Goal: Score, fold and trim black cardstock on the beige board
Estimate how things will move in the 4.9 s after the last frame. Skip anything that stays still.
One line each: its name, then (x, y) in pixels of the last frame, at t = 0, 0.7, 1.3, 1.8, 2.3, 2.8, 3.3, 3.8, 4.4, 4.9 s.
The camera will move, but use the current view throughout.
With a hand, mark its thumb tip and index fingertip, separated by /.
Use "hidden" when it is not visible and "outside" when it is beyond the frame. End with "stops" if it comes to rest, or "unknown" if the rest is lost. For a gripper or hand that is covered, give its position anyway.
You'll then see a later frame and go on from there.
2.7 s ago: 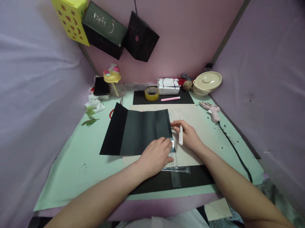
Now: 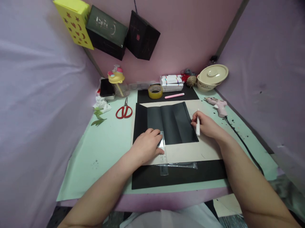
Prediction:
white pen: (198, 124) (198, 125) (199, 125) (198, 125) (198, 125) (199, 125) (201, 122) (188, 114) (175, 120) (174, 121)
left hand: (164, 151)/(162, 139) (164, 155)/(162, 142) (165, 154)/(162, 143) (165, 155)/(162, 143) (166, 155)/(162, 143) (166, 155)/(162, 143) (165, 155)/(162, 143) (164, 155)/(161, 143) (164, 156)/(159, 145) (164, 156)/(159, 146)
right hand: (193, 124)/(194, 121) (193, 126)/(195, 123) (193, 125)/(195, 123) (193, 125)/(195, 123) (193, 126)/(195, 123) (193, 126)/(195, 123) (194, 117)/(195, 116) (171, 118)/(165, 119) (165, 126)/(167, 129) (165, 127)/(166, 129)

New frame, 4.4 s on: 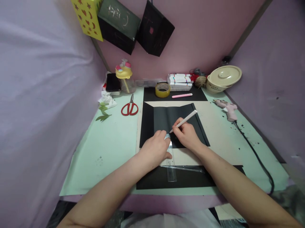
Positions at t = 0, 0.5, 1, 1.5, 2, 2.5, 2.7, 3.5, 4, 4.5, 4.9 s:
creased black cardstock sheet: (173, 125) (173, 125) (173, 125) (172, 126) (182, 123) (187, 123) stops
clear plastic ruler: (170, 157) (170, 157) (170, 157) (169, 156) (159, 149) (168, 153) (168, 153) (168, 155) stops
white pen: (184, 121) (183, 122) (182, 121) (174, 130) (183, 125) (177, 132) (176, 132) (185, 125) stops
left hand: (171, 157)/(166, 145) (171, 157)/(166, 146) (171, 156)/(166, 147) (169, 156)/(166, 143) (160, 148)/(160, 134) (170, 153)/(168, 137) (170, 153)/(168, 138) (170, 156)/(168, 141) (170, 157)/(167, 142) stops
right hand: (173, 126)/(175, 129) (173, 127)/(174, 130) (172, 128)/(175, 131) (170, 128)/(167, 123) (178, 128)/(177, 121) (173, 135)/(169, 129) (172, 135)/(168, 128) (178, 120)/(177, 119) (177, 122)/(175, 120) stops

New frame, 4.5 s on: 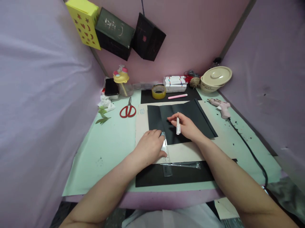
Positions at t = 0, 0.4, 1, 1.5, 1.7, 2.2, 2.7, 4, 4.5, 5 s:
clear plastic ruler: (165, 153) (165, 153) (165, 154) (165, 154) (165, 154) (165, 154) (165, 153) (165, 154) (165, 154) (155, 154)
white pen: (178, 124) (178, 124) (178, 125) (178, 125) (178, 125) (177, 125) (179, 124) (174, 120) (176, 119) (167, 132)
left hand: (167, 155)/(163, 142) (167, 154)/(163, 142) (167, 155)/(163, 143) (166, 155)/(163, 142) (167, 154)/(163, 143) (166, 155)/(162, 143) (166, 155)/(162, 142) (167, 155)/(163, 143) (167, 154)/(162, 144) (158, 160)/(158, 141)
right hand: (171, 122)/(170, 120) (171, 122)/(170, 119) (171, 123)/(170, 120) (171, 123)/(170, 120) (171, 123)/(170, 120) (171, 123)/(170, 120) (173, 119)/(171, 118) (166, 126)/(166, 128) (167, 124)/(168, 128) (164, 133)/(162, 128)

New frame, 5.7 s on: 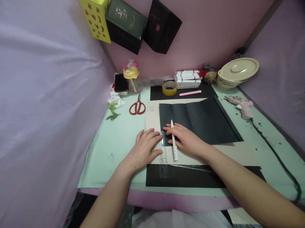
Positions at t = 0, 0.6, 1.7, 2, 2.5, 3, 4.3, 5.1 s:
white pen: (173, 140) (174, 140) (174, 140) (174, 140) (178, 136) (177, 119) (176, 121) (232, 115)
right hand: (170, 141)/(165, 137) (170, 140)/(165, 136) (170, 141)/(165, 136) (170, 141)/(166, 136) (172, 135)/(167, 130) (165, 124)/(167, 127) (166, 125)/(168, 129) (223, 110)/(226, 111)

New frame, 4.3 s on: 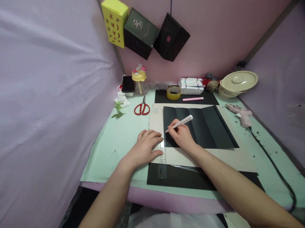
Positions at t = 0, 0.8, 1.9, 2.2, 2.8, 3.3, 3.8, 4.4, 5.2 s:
creased black cardstock sheet: (197, 127) (195, 126) (188, 144) (192, 137) (171, 127) (167, 122) (168, 125) (169, 124) (171, 125)
clear plastic ruler: (162, 155) (162, 153) (145, 140) (145, 142) (190, 158) (193, 158) (195, 162) (199, 163) (199, 169)
white pen: (180, 124) (232, 122) (168, 112) (242, 107) (208, 122) (203, 125) (204, 123) stops
left hand: (162, 153)/(165, 142) (162, 151)/(163, 138) (148, 128)/(145, 124) (146, 129)/(144, 125) (200, 144)/(195, 133) (196, 147)/(197, 137) (195, 152)/(204, 146) (197, 157)/(204, 147) (199, 163)/(201, 157)
right hand: (169, 126)/(172, 130) (224, 117)/(227, 118) (168, 111)/(164, 112) (229, 102)/(233, 101) (201, 121)/(207, 119) (199, 122)/(201, 121) stops

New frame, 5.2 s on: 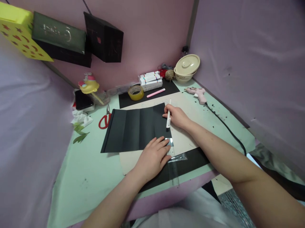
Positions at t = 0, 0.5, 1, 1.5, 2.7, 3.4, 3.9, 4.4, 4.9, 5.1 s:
white pen: (169, 115) (169, 115) (169, 115) (169, 116) (169, 116) (195, 106) (186, 120) (183, 123) stops
right hand: (164, 115)/(166, 114) (164, 116)/(166, 114) (164, 115)/(167, 114) (164, 115)/(166, 114) (164, 116)/(166, 114) (177, 111)/(175, 112) (173, 128)/(178, 131) (172, 130)/(176, 133) stops

